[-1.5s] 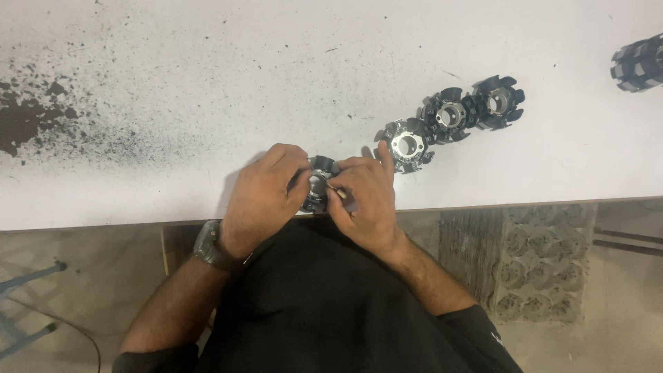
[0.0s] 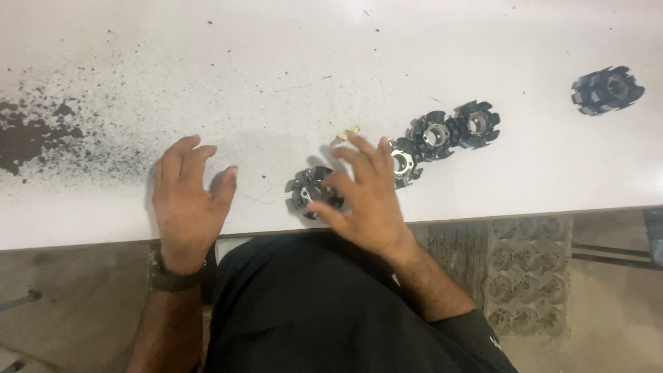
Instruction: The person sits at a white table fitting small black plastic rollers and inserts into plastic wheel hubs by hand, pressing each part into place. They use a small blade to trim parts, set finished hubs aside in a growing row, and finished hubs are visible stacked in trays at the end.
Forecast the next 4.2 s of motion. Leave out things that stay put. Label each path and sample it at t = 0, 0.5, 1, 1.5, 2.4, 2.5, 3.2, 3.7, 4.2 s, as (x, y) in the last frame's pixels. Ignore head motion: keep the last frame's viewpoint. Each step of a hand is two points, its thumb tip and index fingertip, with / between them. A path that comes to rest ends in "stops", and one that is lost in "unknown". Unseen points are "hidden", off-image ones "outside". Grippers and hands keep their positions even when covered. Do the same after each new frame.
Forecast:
black toothed hub with metal centre: (315, 193) (398, 164) (459, 126) (458, 152) (478, 170) (478, 170) (478, 170) (478, 170) (489, 160)
black toothed hub with metal centre: (399, 162) (399, 162) (452, 127) (450, 151) (468, 168) (468, 168) (468, 168) (468, 168) (477, 159)
black toothed hub with metal centre: (434, 135) (434, 135) (434, 135) (439, 151) (459, 167) (459, 167) (459, 167) (459, 167) (468, 158)
black toothed hub with metal centre: (476, 123) (476, 123) (476, 123) (476, 123) (503, 97) (562, 78) (583, 136) (539, 159) (552, 157)
short stack of black hubs: (607, 90) (607, 90) (607, 90) (607, 90) (607, 90) (607, 90) (555, 137) (513, 156) (527, 155)
left hand: (230, 171)/(213, 155) (230, 184)/(213, 165) (229, 189)/(213, 173) (228, 192)/(213, 180) (223, 187)/(210, 174) (224, 186)/(211, 174) (224, 188)/(212, 176) (224, 188)/(211, 178) (220, 187)/(205, 170)
right hand: (312, 202)/(327, 180) (371, 187)/(399, 181) (425, 144)/(451, 148) (430, 177)/(456, 170) (489, 114)/(515, 100) (533, 96)/(563, 84) (548, 140)/(585, 126) (449, 197)/(511, 152) (459, 175)/(511, 142)

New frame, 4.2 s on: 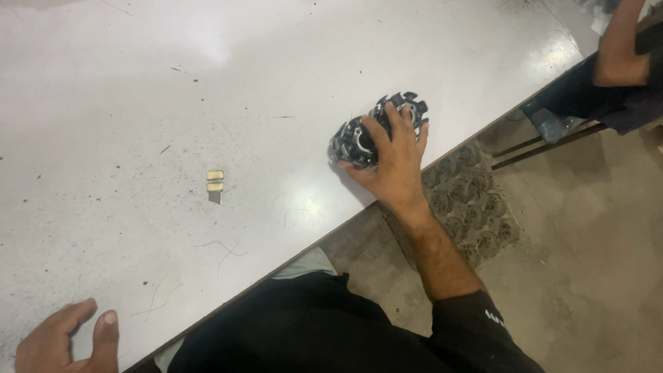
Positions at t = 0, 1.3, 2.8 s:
small blade with yellow grip: (214, 186) (208, 172) (221, 163)
left hand: (116, 305)/(90, 297) (137, 298)/(116, 291) (98, 290)/(77, 277)
right hand: (344, 165)/(367, 118) (227, 187)/(204, 181) (219, 169)/(216, 161)

